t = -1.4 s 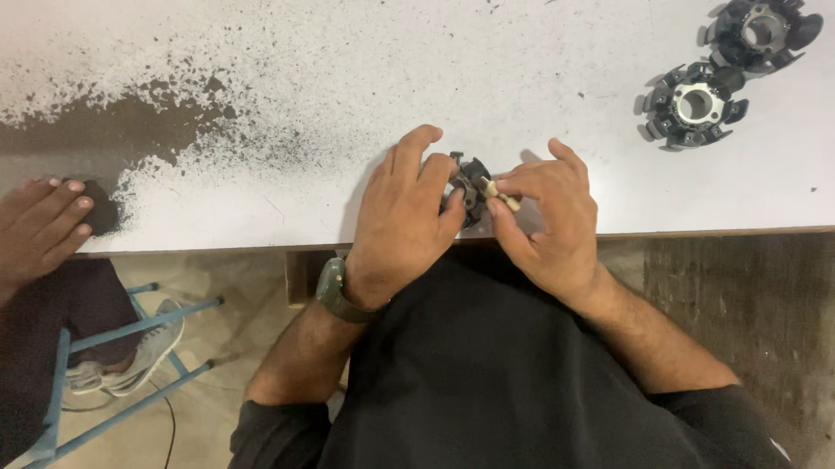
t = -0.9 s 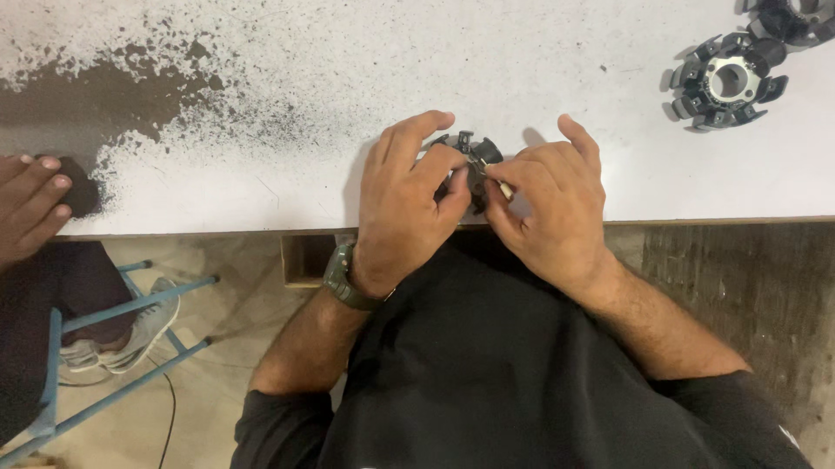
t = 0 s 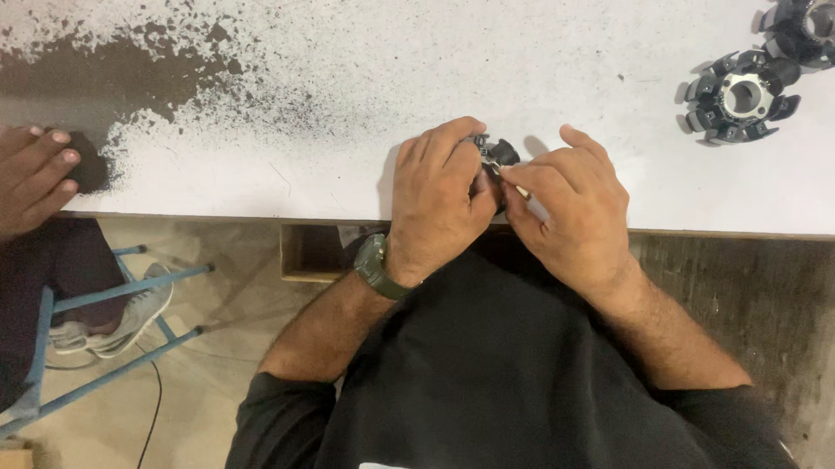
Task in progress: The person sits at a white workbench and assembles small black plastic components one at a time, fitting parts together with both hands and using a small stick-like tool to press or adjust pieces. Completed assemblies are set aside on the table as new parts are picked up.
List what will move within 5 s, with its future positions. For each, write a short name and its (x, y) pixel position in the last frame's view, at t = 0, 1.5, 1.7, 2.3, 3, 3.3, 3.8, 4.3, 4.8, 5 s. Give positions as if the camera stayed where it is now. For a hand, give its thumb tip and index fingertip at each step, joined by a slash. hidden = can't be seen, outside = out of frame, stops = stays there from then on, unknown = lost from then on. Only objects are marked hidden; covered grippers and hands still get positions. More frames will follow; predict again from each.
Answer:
small blade knife with cream taped handle: (515, 186) (524, 183) (519, 188) (512, 192) (720, 169) outside outside outside (789, 135) (737, 137)
black stator with metal centre ring: (483, 169) (490, 183) (491, 183) (486, 186) (533, 193) (792, 87) outside outside outside outside
black stator with bright metal centre ring: (744, 96) (744, 96) (744, 96) (744, 96) (744, 96) (744, 96) outside outside outside outside
black stator with dull metal centre ring: (809, 26) (809, 26) (809, 26) (809, 26) (809, 26) (809, 26) outside outside outside outside
left hand: (480, 176)/(474, 169) (482, 165)/(485, 146) (479, 166)/(479, 149) (466, 184)/(470, 172) (550, 244)/(574, 115) (775, 166)/outside (834, 85)/outside outside outside outside
right hand: (508, 181)/(510, 170) (511, 182)/(521, 170) (505, 185)/(515, 175) (496, 186)/(505, 178) (717, 186)/(750, 177) outside outside outside (791, 146)/(788, 148) (736, 153)/(737, 147)

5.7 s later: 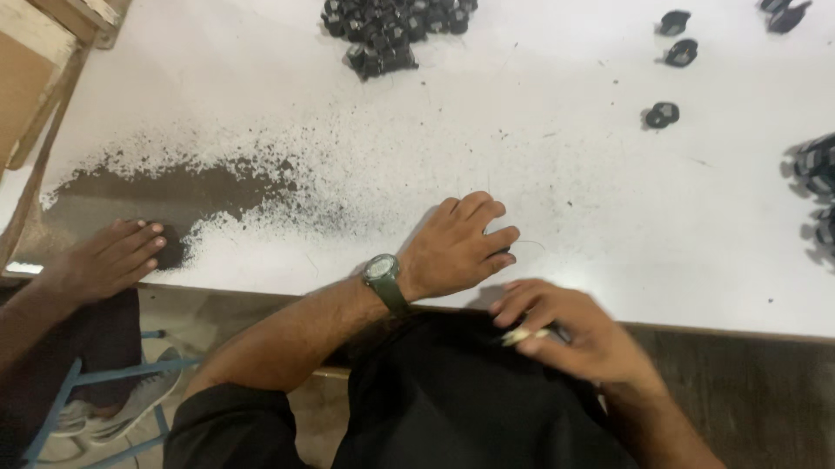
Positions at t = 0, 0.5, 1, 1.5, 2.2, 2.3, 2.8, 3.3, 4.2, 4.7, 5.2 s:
small blade knife with cream taped handle: (524, 336) (604, 260) (546, 250) (530, 261) (538, 273) (538, 274) (553, 297) (525, 322) (521, 324) (516, 328) (514, 309)
small black coil bobbin: hidden (491, 258) (499, 258) (508, 282) (512, 287) (512, 288) (509, 286) stops
left hand: (514, 259)/(517, 230) (474, 302)/(470, 278) (511, 272)/(497, 245) (481, 299)/(491, 267) (502, 307)/(493, 289) (502, 307)/(496, 291) (496, 304)/(492, 291) (492, 303)/(494, 291) (494, 303)/(497, 297) (491, 300)/(488, 292) (484, 300)/(480, 289)
right hand: (519, 345)/(521, 341) (607, 271)/(627, 263) (539, 292)/(535, 260) (513, 305)/(522, 271) (509, 304)/(529, 280) (512, 307)/(529, 283) (528, 310)/(541, 305) (516, 314)/(522, 309) (507, 316)/(514, 309) (507, 320)/(512, 318) (515, 315)/(510, 309)

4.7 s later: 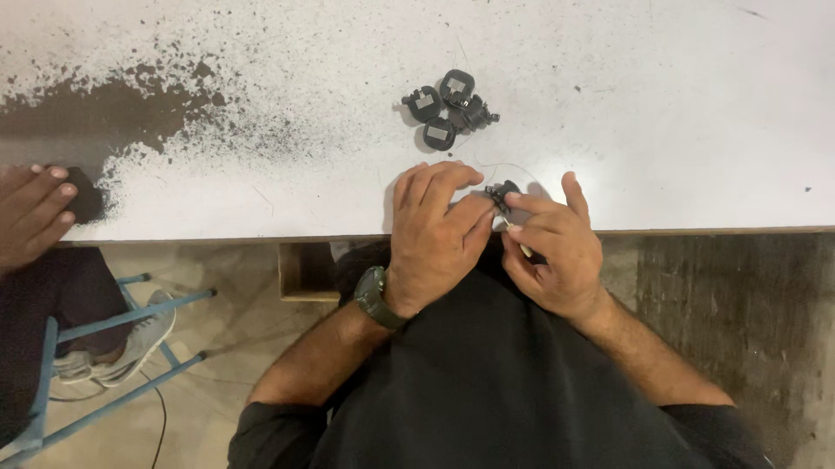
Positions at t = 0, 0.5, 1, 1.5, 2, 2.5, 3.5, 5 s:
small blade knife with cream taped handle: (521, 241) (518, 220) (537, 180) (533, 183) (533, 184) (531, 187) (528, 234) (548, 173)
small black coil bobbin: (472, 113) (472, 113) (472, 113) (472, 113) (472, 113) (472, 113) (472, 113) (529, 199)
left hand: (490, 212)/(487, 203) (482, 212)/(476, 200) (489, 211)/(489, 194) (469, 221)/(468, 212) (479, 215)/(481, 203) (493, 208)/(493, 195) (491, 222)/(481, 217) (493, 226)/(511, 180)
right hand: (509, 232)/(517, 230) (519, 227)/(514, 221) (515, 218)/(524, 188) (508, 221)/(521, 191) (508, 219)/(522, 194) (507, 220)/(519, 195) (514, 228)/(525, 220) (519, 221)/(536, 185)

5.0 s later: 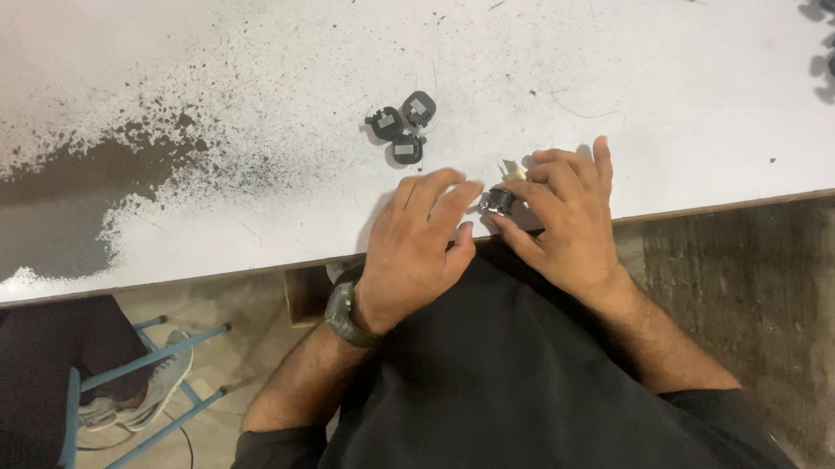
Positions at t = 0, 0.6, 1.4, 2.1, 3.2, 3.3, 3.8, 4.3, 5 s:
small blade knife with cream taped handle: (515, 173) (515, 176) (519, 180) (510, 233) (512, 241) (506, 244) (504, 235) (510, 182) (511, 189)
left hand: (466, 230)/(474, 185) (472, 233)/(477, 220) (485, 219)/(491, 201) (472, 225)/(471, 212) (470, 225)/(467, 215) (473, 223)/(470, 214) (466, 228)/(470, 220) (465, 219)/(463, 204) (458, 224)/(458, 219)
right hand: (495, 223)/(505, 186) (493, 222)/(507, 192) (500, 224)/(510, 192) (502, 232)/(507, 219) (500, 232)/(503, 229) (499, 237)/(502, 235) (498, 227)/(491, 223) (493, 225)/(498, 194) (489, 229)/(500, 203)

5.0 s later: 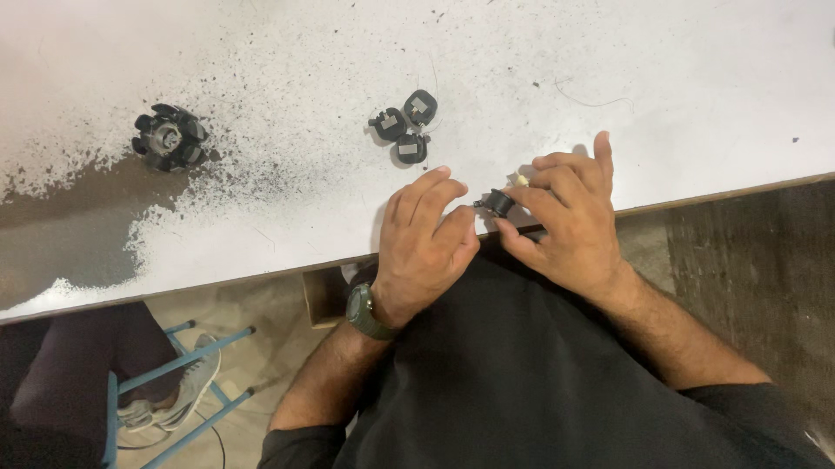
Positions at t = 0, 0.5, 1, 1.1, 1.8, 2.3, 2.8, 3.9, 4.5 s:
small blade knife with cream taped handle: (521, 181) (519, 183) (518, 228) (522, 231) (596, 148) (487, 180) (514, 173) (517, 232) (517, 242)
small black coil bobbin: (497, 203) (496, 207) (499, 207) (501, 205) outside stops
small black coil bobbin: (411, 149) (411, 149) (411, 149) (411, 149) (410, 144) (466, 221) (491, 201) (487, 200) (481, 200)
left hand: (467, 219)/(467, 214) (469, 218)/(463, 209) (480, 223)/(469, 219) (485, 225)/(474, 222) (424, 158)/(391, 161) (462, 226)/(460, 182) (480, 220)/(487, 197) (484, 221)/(481, 218) (473, 218)/(469, 210)
right hand: (500, 222)/(509, 195) (500, 227)/(505, 199) (508, 231)/(511, 214) (509, 228)/(515, 217) (599, 156)/(600, 146) (487, 235)/(477, 202) (501, 222)/(506, 189) (503, 227)/(506, 216) (503, 231)/(505, 226)

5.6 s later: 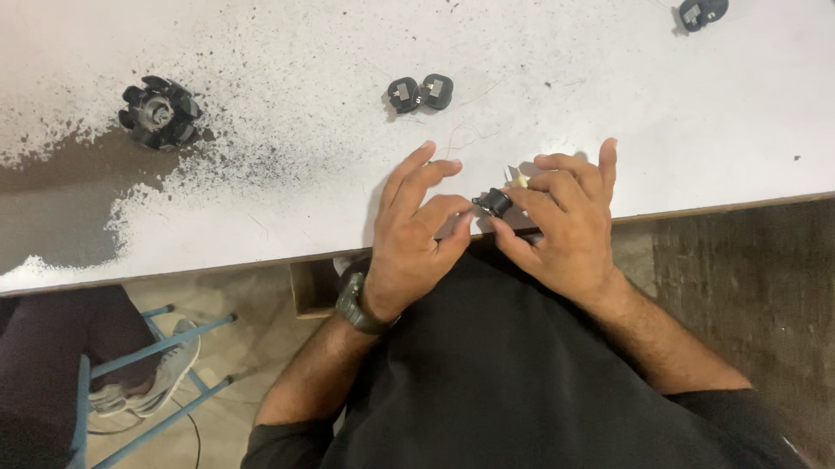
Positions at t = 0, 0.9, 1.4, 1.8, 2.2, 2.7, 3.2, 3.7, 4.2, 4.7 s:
small blade knife with cream taped handle: (519, 180) (517, 243) (516, 248) (616, 138) (568, 149) (541, 167) (558, 190) (531, 242) stops
small black coil bobbin: (494, 202) (492, 212) (494, 213) (699, 18) stops
small black coil bobbin: (403, 94) (403, 94) (403, 94) (403, 94) (405, 88) (523, 196) (509, 204) (506, 205) (508, 202) (496, 201)
left hand: (465, 219)/(466, 209) (476, 224)/(463, 222) (477, 227)/(467, 225) (483, 198)/(479, 141) (436, 84)/(413, 62) (503, 215)/(510, 198) (488, 223)/(487, 212) (491, 226)/(495, 213) (496, 218)/(496, 209) (487, 216)/(485, 207)
right hand: (498, 221)/(507, 193) (504, 239)/(511, 227) (501, 237)/(505, 231) (615, 147)/(641, 130) (573, 168)/(566, 161) (520, 219)/(523, 182) (534, 217)/(541, 205) (520, 235)/(524, 223) (518, 234)/(519, 224) (513, 230)/(515, 230)

